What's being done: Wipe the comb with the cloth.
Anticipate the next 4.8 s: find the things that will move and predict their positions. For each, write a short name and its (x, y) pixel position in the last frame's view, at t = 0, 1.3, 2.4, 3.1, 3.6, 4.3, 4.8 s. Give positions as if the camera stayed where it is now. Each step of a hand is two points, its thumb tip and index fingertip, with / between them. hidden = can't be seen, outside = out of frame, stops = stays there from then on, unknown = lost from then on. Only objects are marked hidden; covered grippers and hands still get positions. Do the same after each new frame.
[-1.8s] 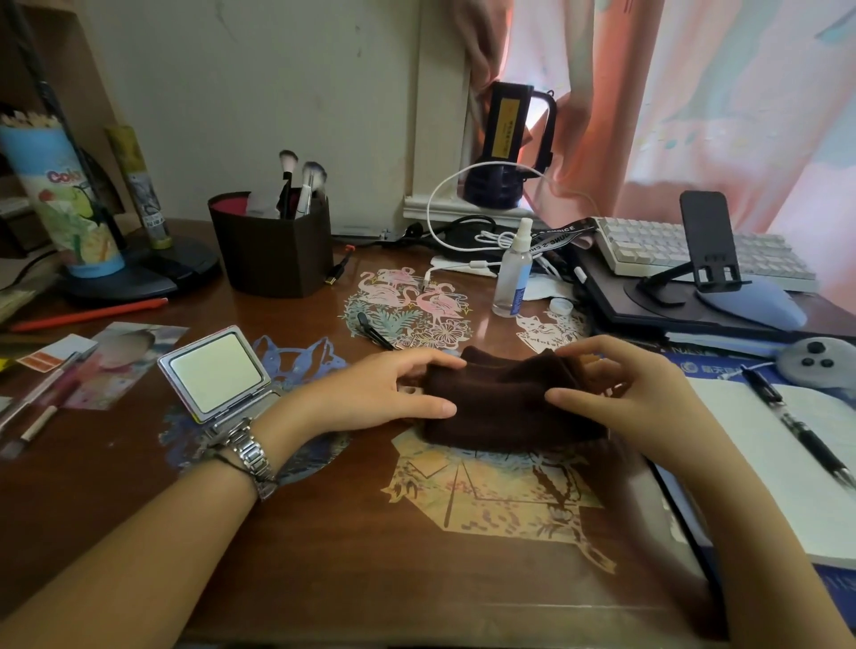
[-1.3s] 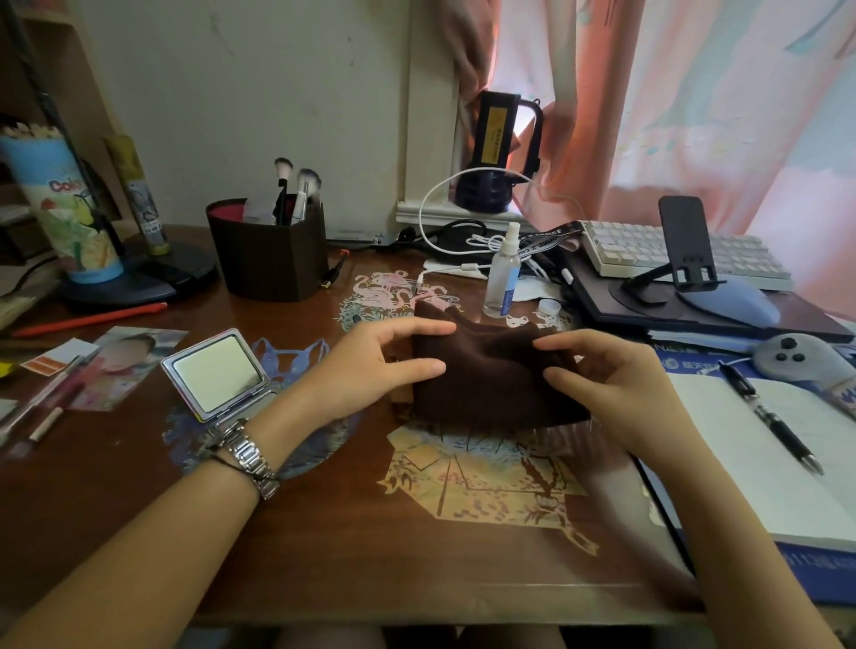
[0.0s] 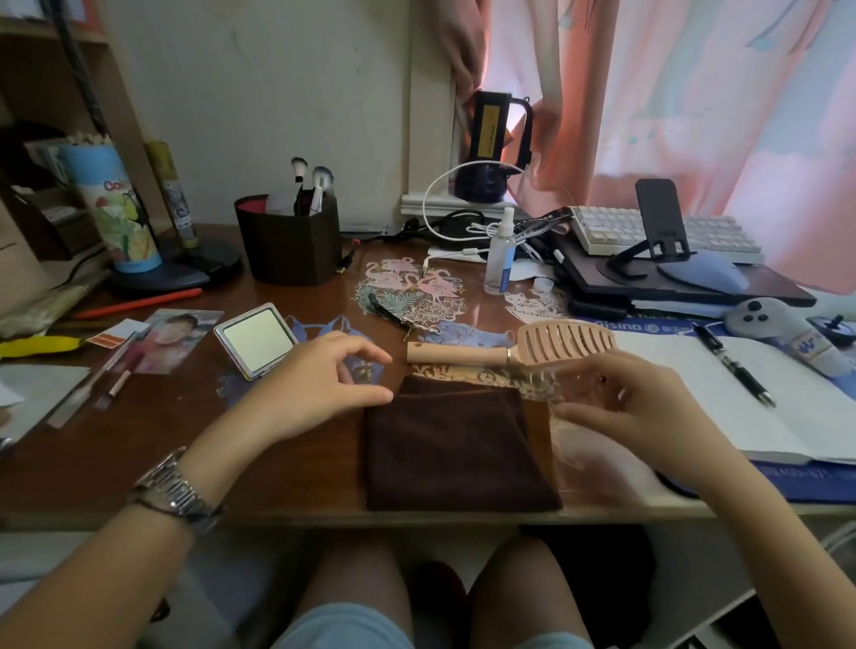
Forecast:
beige hairbrush comb: (524, 349) (504, 337) (501, 338) (501, 329) (509, 333) stops
left hand: (396, 393)/(397, 361) (430, 347)/(436, 337) (422, 351)/(428, 333) (430, 366)/(437, 351) (397, 406)/(392, 396) (419, 374)/(419, 361) (426, 390)/(421, 358)
right hand: (557, 414)/(555, 379) (531, 316)/(529, 314) (536, 315)/(536, 310) (519, 358)/(515, 309) (486, 413)/(481, 386) (512, 398)/(526, 387) (513, 412)/(525, 382)

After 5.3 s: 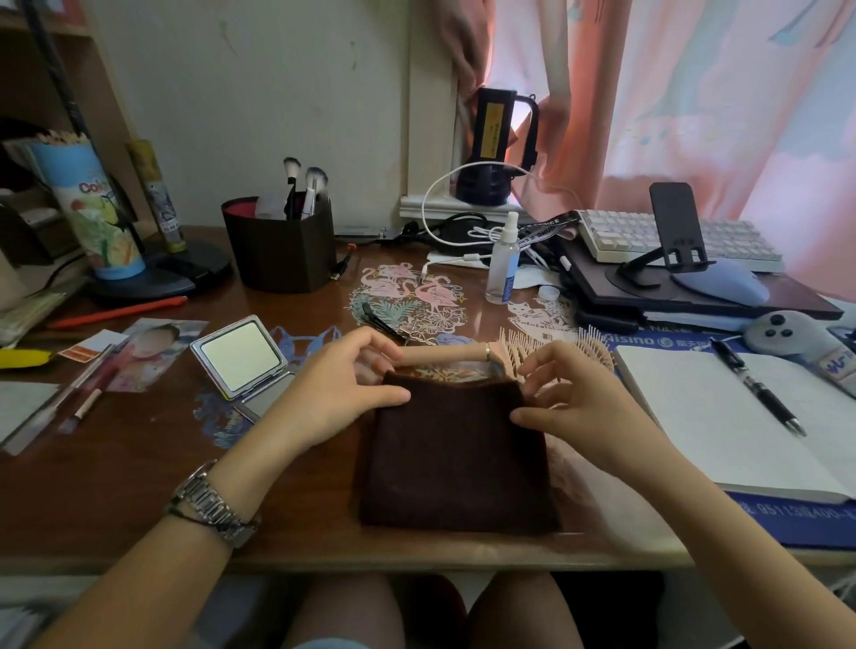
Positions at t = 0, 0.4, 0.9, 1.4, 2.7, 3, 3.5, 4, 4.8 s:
dark brown folded cloth: (457, 455) (430, 385) (419, 382) (433, 390) (436, 393) (404, 399) (394, 394) (393, 386) (398, 379)
beige hairbrush comb: (506, 357) (506, 357) (506, 357) (513, 345) (512, 344) (503, 347) (498, 349) (499, 353) (563, 338)
left hand: (408, 395)/(404, 359) (374, 330)/(368, 306) (380, 317)/(379, 300) (478, 357)/(475, 336) (479, 360)/(484, 336) (438, 361)/(445, 337) (389, 341)/(394, 320) (431, 413)/(433, 391) (427, 419)/(434, 400)
right hand: (510, 417)/(520, 376) (479, 348)/(485, 308) (488, 347)/(490, 307) (494, 378)/(483, 330) (498, 383)/(490, 339) (500, 384)/(494, 341) (498, 386)/(487, 333) (504, 394)/(492, 344) (567, 382)/(566, 330)

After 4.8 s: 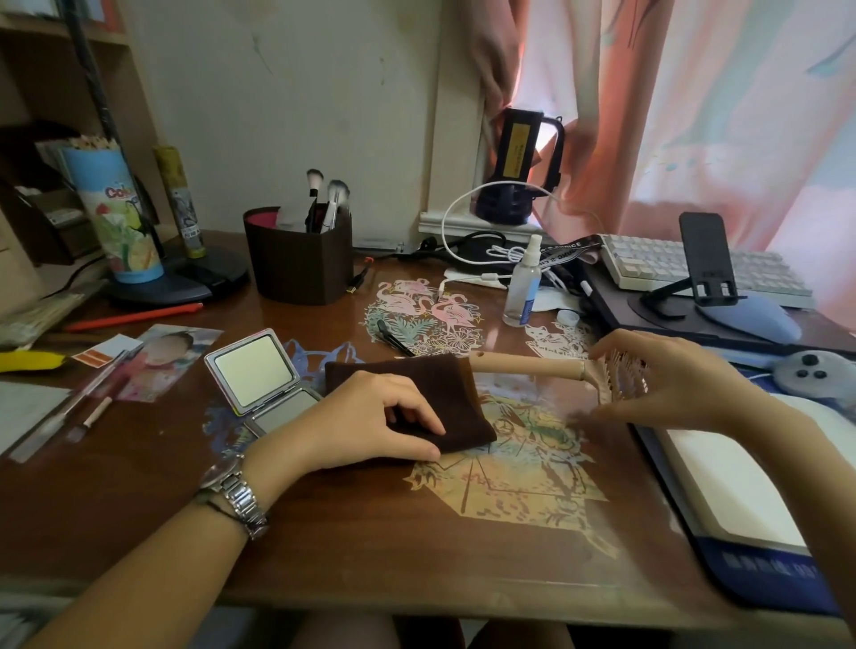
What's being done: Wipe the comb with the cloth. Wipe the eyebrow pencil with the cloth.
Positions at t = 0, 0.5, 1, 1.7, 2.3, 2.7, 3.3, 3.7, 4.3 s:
beige hairbrush comb: (588, 372) (545, 334) (450, 307) (463, 320) stops
long black hair clip: (395, 340) (395, 340) (395, 340) (395, 340) (387, 337) (409, 314) (526, 393) (528, 427) (518, 432)
left hand: (443, 449)/(451, 429) (413, 374)/(424, 360) (384, 351)/(392, 341) (379, 351)/(386, 345) (384, 355)/(389, 350) (383, 357)/(391, 350) (419, 378)/(423, 366) (481, 453)/(475, 425) (466, 432)/(469, 418)
right hand: (590, 416)/(590, 361) (543, 373)/(552, 326) (436, 332)/(456, 300) (419, 298)/(427, 281) (381, 323)/(375, 309) (410, 284)/(412, 280) (543, 362)/(540, 360) (546, 403)/(553, 407) (542, 429)/(544, 424)

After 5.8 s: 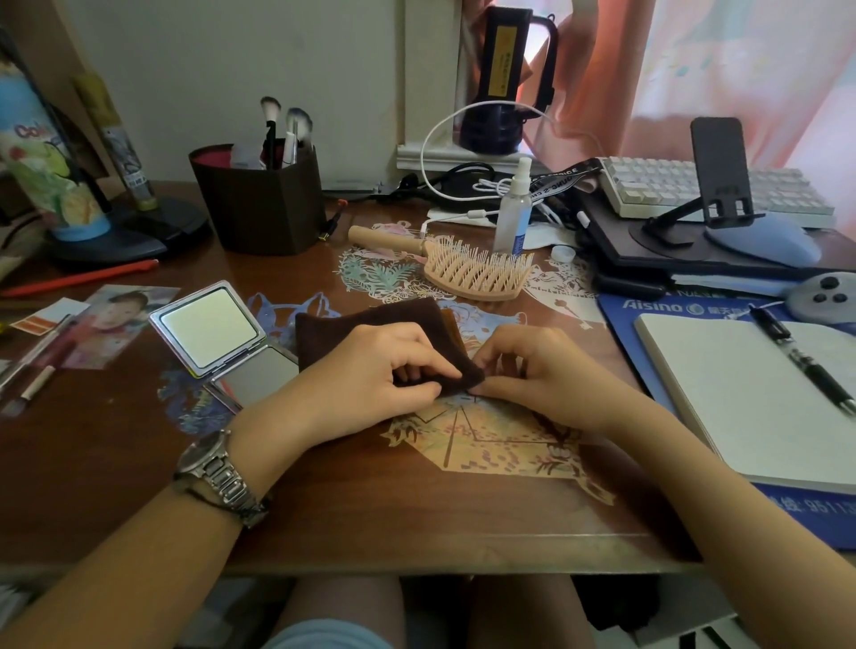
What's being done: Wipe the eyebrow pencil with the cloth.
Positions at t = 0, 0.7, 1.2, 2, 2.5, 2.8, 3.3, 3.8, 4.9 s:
long black hair clip: (479, 379) (493, 378) (498, 376) (505, 370) (484, 372) (490, 367) (502, 345) (568, 330) (508, 328)
right hand: (472, 386)/(471, 372) (523, 371)/(520, 361) (517, 352)/(518, 357) (518, 371)/(517, 366) (475, 382)/(478, 375) (494, 373)/(494, 366) (524, 342)/(523, 335) (556, 301)/(564, 298) (482, 308)/(475, 287)

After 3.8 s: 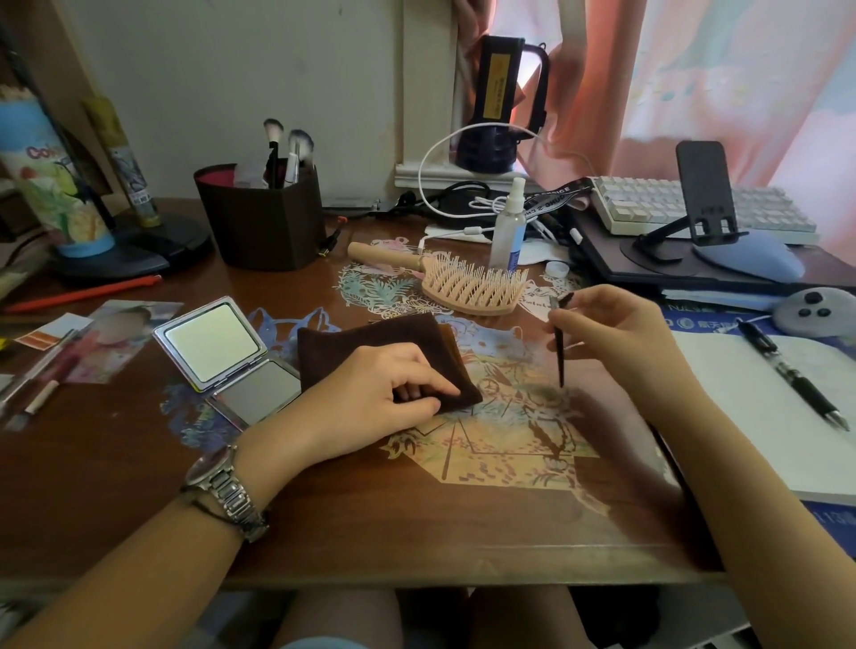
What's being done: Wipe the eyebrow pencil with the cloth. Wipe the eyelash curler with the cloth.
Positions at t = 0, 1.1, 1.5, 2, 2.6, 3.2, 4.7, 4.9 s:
long black hair clip: (560, 345) (540, 345) stops
small silver metal clip: hidden hidden hidden hidden hidden (417, 286) (491, 392) (491, 393)
right hand: (550, 316)/(558, 313) (479, 323)/(472, 303) (408, 309)/(399, 300) (420, 296)/(417, 299) (418, 308)/(411, 302) (432, 283)/(433, 282) (500, 397)/(494, 384) (497, 396)/(495, 385)

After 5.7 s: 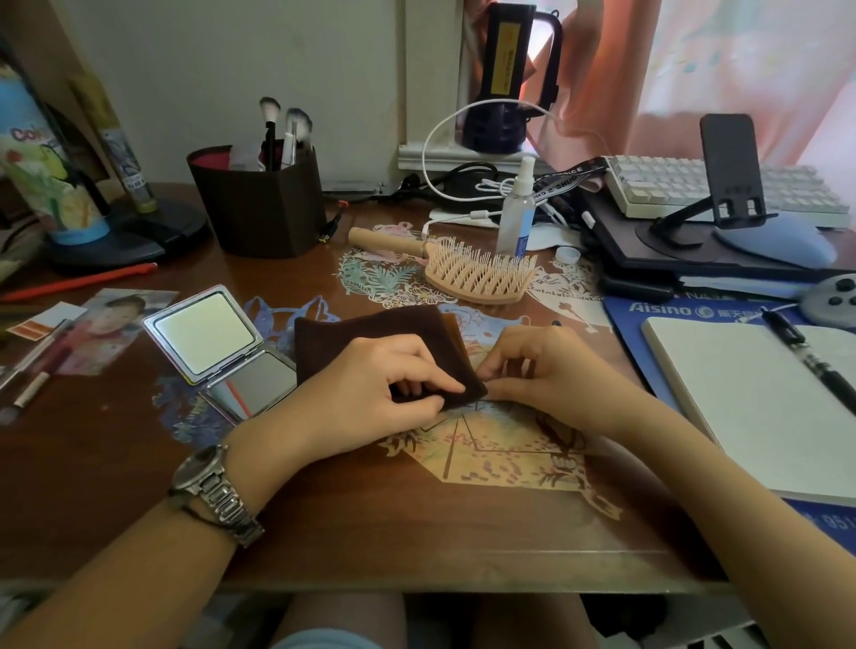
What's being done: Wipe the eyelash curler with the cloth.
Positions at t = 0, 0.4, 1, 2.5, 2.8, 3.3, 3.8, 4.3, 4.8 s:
small silver metal clip: (484, 387) (506, 386) (510, 378) (517, 383) (514, 383) (503, 383) (489, 383) (483, 381) (491, 382)
right hand: (481, 389)/(479, 385) (523, 386)/(520, 376) (524, 385)/(529, 372) (539, 393)/(532, 367) (536, 391)/(530, 375) (516, 395)/(508, 376) (487, 392)/(484, 380) (477, 394)/(475, 378) (491, 393)/(493, 378)

